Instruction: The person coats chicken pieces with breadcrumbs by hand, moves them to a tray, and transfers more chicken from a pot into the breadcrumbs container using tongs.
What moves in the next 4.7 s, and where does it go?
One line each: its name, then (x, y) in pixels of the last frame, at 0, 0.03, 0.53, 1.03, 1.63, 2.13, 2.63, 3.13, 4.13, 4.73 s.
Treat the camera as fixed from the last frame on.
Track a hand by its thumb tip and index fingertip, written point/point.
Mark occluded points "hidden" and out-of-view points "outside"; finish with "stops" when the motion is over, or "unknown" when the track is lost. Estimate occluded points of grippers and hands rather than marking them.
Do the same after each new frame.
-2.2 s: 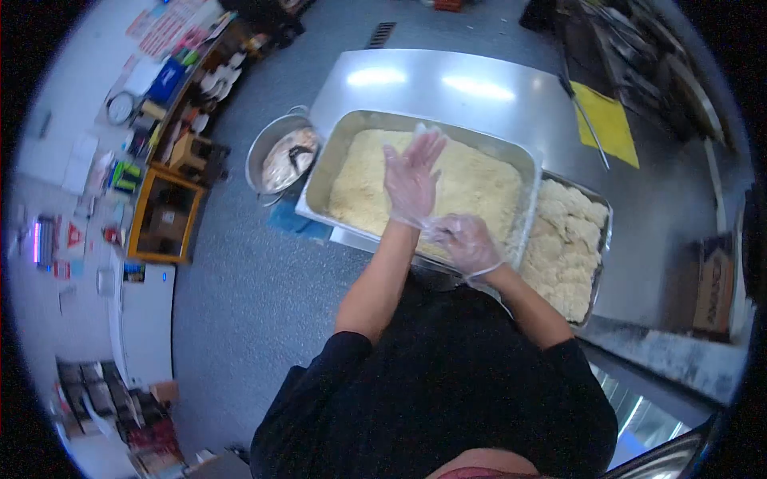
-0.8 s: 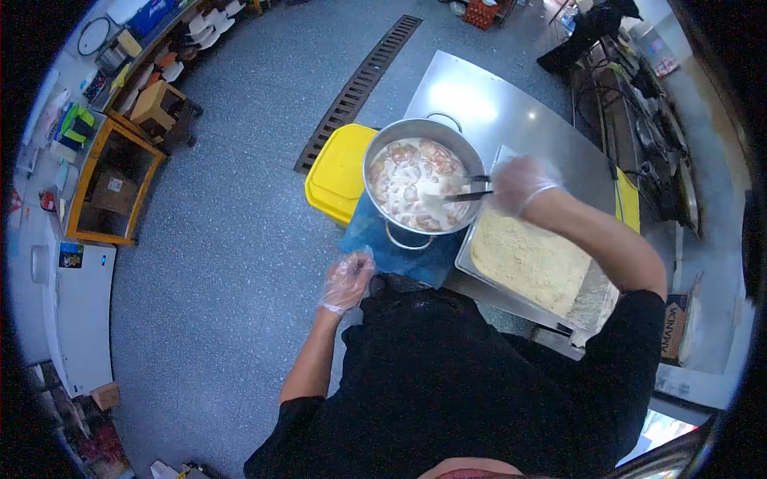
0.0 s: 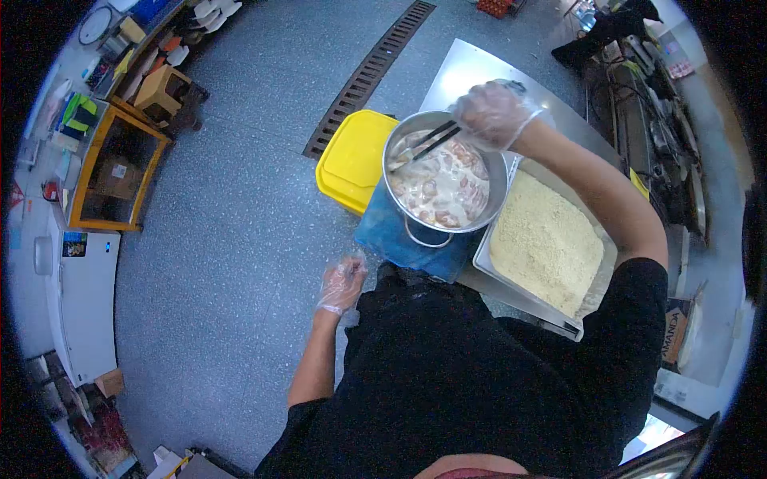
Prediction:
black tongs: (441, 134) (445, 133) (525, 151) (520, 180) (635, 237) (612, 227) (596, 223) (533, 170) (527, 163) (554, 182)
raw chicken piece: hidden hidden (433, 162) (436, 180) (562, 213) (542, 210) (533, 208) stops
raw chicken piece: hidden hidden hidden hidden hidden hidden hidden hidden (437, 159) (457, 144)
left hand: (364, 267)/(360, 262) (364, 267)/(360, 262) (373, 257)/(371, 251) (382, 264)/(378, 258) (415, 264)/(408, 257) (436, 273)/(427, 266) (437, 276)/(429, 269) (402, 270)/(394, 265) (375, 269)/(370, 264) (394, 274)/(389, 266)
right hand: (466, 125)/(467, 112) (470, 126)/(475, 112) (565, 159)/(570, 143) (553, 187)/(561, 178) (669, 258)/(674, 249) (641, 237)/(648, 223) (616, 233)/(623, 227) (554, 186)/(567, 172) (572, 178)/(578, 160) (595, 215)/(593, 204)

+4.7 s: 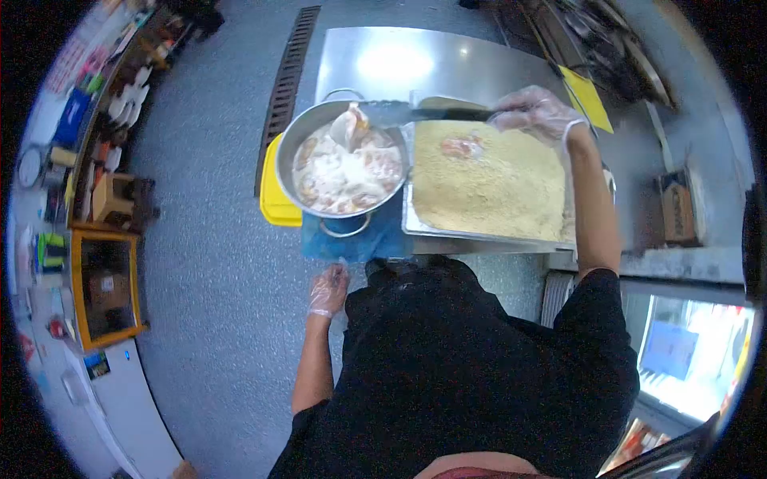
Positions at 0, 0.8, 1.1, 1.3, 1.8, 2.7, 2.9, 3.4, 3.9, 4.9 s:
black tongs: (437, 113) (573, 148) (562, 152) (523, 124) (358, 113) (405, 106) (404, 130) (608, 151) (602, 166) (341, 112)
raw chicken piece: (350, 127) (511, 154) stops
raw chicken piece: hidden hidden hidden hidden hidden (344, 141) (348, 164) (509, 135) (539, 165) (539, 165)
left hand: (345, 272)/(340, 266) (379, 260)/(371, 258) (374, 269)/(366, 268) (358, 272)/(351, 269) (319, 285)/(315, 283) (322, 268)/(318, 267) (328, 268)/(322, 266) (372, 261)/(365, 258) (392, 257)/(385, 255) (344, 267)/(337, 263)
right hand: (501, 122)/(498, 112) (598, 159)/(606, 151) (588, 157)/(595, 146) (562, 137)/(568, 126) (377, 109)/(380, 102) (460, 97)/(466, 84) (451, 124)/(455, 113) (651, 176)/(646, 168) (622, 181)/(625, 173) (369, 99)/(364, 88)

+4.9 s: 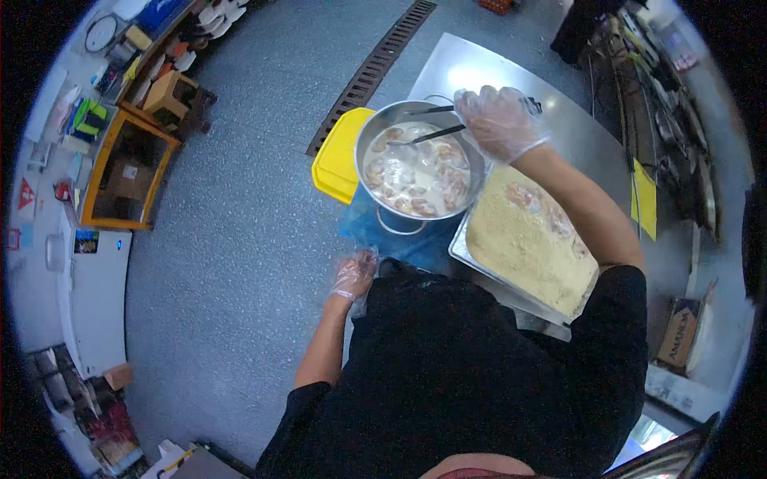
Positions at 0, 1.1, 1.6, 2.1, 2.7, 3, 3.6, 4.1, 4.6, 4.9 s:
black tongs: (446, 121) (474, 166) (609, 207) (595, 272) (597, 291) (559, 214) (447, 139) (450, 120) (488, 144) (580, 178)
raw chicken piece: hidden (412, 188) (521, 190) (539, 262) (558, 275) stops
raw chicken piece: hidden hidden hidden hidden hidden hidden hidden hidden (417, 158) (489, 182)
left hand: (376, 259)/(370, 253) (373, 264)/(367, 258) (392, 271)/(386, 267) (409, 274)/(403, 269) (404, 268)/(396, 263) (387, 274)/(380, 267) (343, 293)/(339, 291) (351, 278)/(348, 275) (376, 288)/(371, 285) (388, 291)/(380, 288)
right hand: (476, 121)/(475, 109) (514, 160)/(514, 153) (658, 237)/(656, 222) (634, 283)/(638, 273) (627, 303)/(633, 294) (599, 242)/(608, 226) (476, 129)/(472, 114) (488, 101)/(479, 93) (541, 138)/(537, 129) (639, 190)/(637, 169)

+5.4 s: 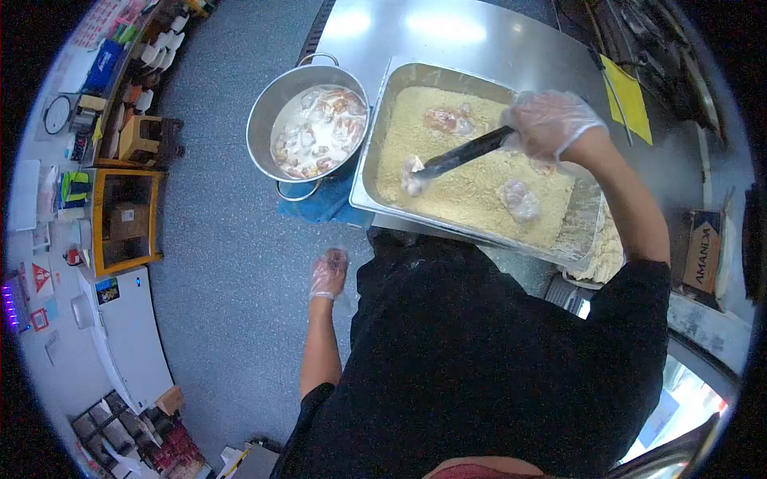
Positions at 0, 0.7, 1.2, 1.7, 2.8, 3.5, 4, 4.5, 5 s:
black tongs: (472, 150) (399, 96) (319, 98) (326, 106) (340, 107) stops
left hand: (345, 254)/(340, 251) (313, 247)/(310, 246) (293, 247)/(293, 248) (278, 224)/(275, 221) (415, 183)/(414, 179) stops
right hand: (523, 133)/(528, 121) (435, 84)/(454, 78) (315, 97)/(322, 84) (337, 103)/(336, 69) (564, 181)/(560, 191) (549, 203)/(538, 208) (541, 184)/(539, 175) (496, 203)/(486, 181) (496, 194)/(483, 175)

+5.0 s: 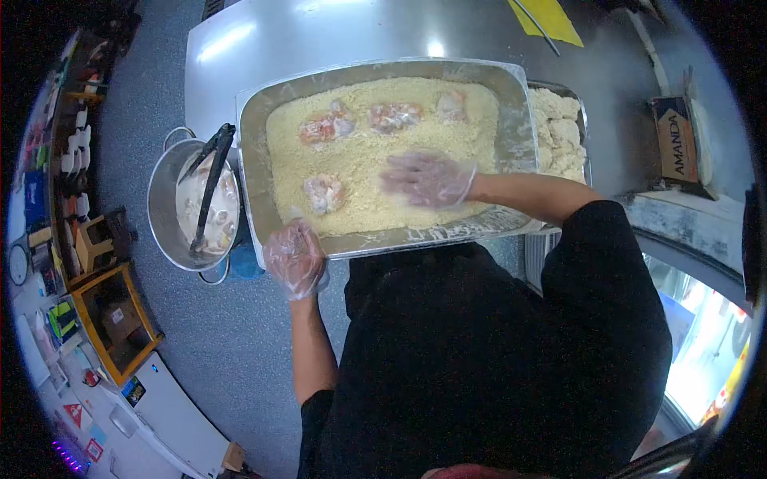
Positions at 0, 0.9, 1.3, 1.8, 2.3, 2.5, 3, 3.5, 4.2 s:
raw chicken piece: hidden (424, 178) (416, 135) (384, 179) (384, 179) hidden hidden hidden hidden
right hand: (406, 183)/(382, 170) (418, 171)/(418, 172) (416, 163)/(424, 122) (444, 201)/(442, 184) (414, 174)/(412, 181) (407, 168)/(411, 153) (374, 206)/(355, 179) (380, 206)/(356, 180) (462, 184)/(462, 173)

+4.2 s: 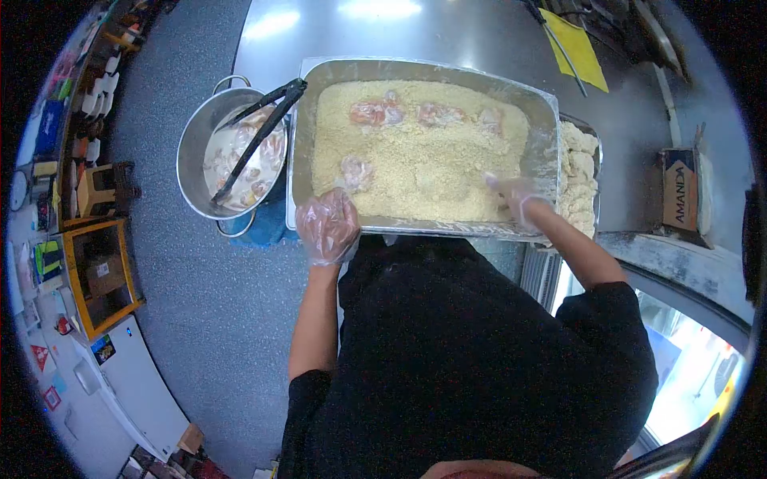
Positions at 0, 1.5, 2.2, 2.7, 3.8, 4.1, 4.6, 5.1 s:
raw chicken piece: hidden (409, 148) (393, 145) (429, 129) (572, 147) (600, 154) (577, 167) (561, 174)
left hand: (344, 196)/(341, 194) (398, 167)/(398, 118) (384, 171)/(381, 110) (419, 147)/(417, 115) (454, 174)/(435, 157) (462, 179)/(444, 172) (460, 175)/(447, 170) (435, 178)/(428, 169)
right hand: (489, 190)/(489, 183) (460, 166)/(463, 138) (423, 158)/(420, 136) (466, 164)/(469, 126) (518, 164)/(508, 151) (620, 165)/(619, 149) (590, 174)/(595, 163) (579, 170)/(581, 166)

